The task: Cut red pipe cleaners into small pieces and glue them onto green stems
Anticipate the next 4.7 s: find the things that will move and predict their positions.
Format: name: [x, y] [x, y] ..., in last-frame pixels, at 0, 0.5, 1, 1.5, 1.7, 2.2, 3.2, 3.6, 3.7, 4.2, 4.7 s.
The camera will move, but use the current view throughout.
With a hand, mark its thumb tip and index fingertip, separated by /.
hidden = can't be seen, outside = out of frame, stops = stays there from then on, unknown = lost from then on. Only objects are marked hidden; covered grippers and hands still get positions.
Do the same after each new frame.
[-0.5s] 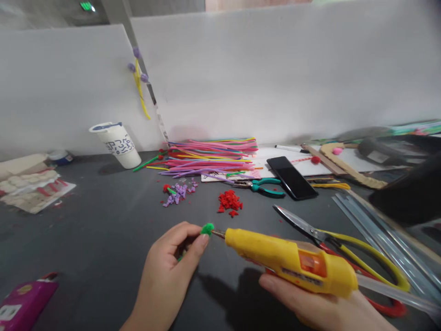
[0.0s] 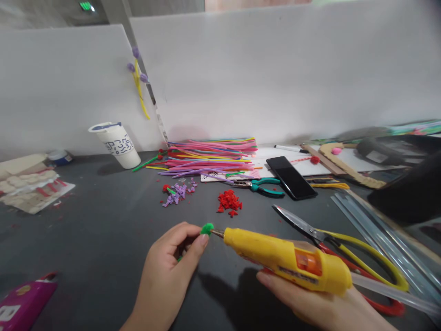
yellow hot glue gun: [290, 260] [289, 261] [288, 262] [257, 258] [208, 277] stops
green pipe cleaner stem: [207, 229] [207, 230] [206, 229] [192, 219] [189, 216] [202, 222] [206, 230] [206, 228] [206, 228] [203, 232] [202, 235]
left hand: [207, 236]/[207, 245] [207, 236]/[207, 245] [207, 237]/[207, 247] [193, 226]/[193, 230] [190, 224]/[191, 228] [204, 226]/[206, 233] [209, 233]/[212, 231] [207, 235]/[211, 230] [208, 235]/[212, 229] [206, 236]/[211, 232] [204, 240]/[210, 236]
right hand: [260, 280]/[260, 284] [260, 277]/[257, 260] [258, 280]/[262, 272] [246, 276]/[257, 274] [238, 292]/[220, 278] [228, 213]/[223, 215] [216, 224]/[218, 226] [215, 225]/[218, 227] [215, 225]/[218, 227] [213, 228]/[216, 231] [218, 229]/[218, 230]

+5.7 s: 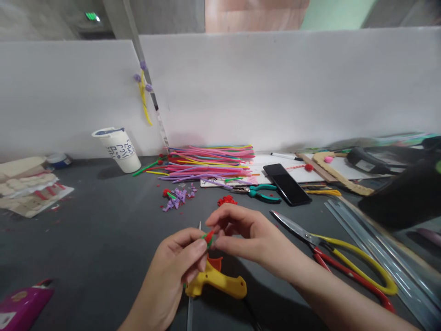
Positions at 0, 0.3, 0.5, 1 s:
small red pipe cleaner piece: [209, 236] [210, 239] [211, 242] [200, 234]
left hand: [206, 240]/[210, 251] [209, 242]/[211, 249] [210, 245]/[210, 254] [199, 234]/[201, 240]
right hand: [214, 244]/[212, 235] [212, 249]/[211, 245] [211, 251]/[211, 249] [217, 228]/[215, 235]

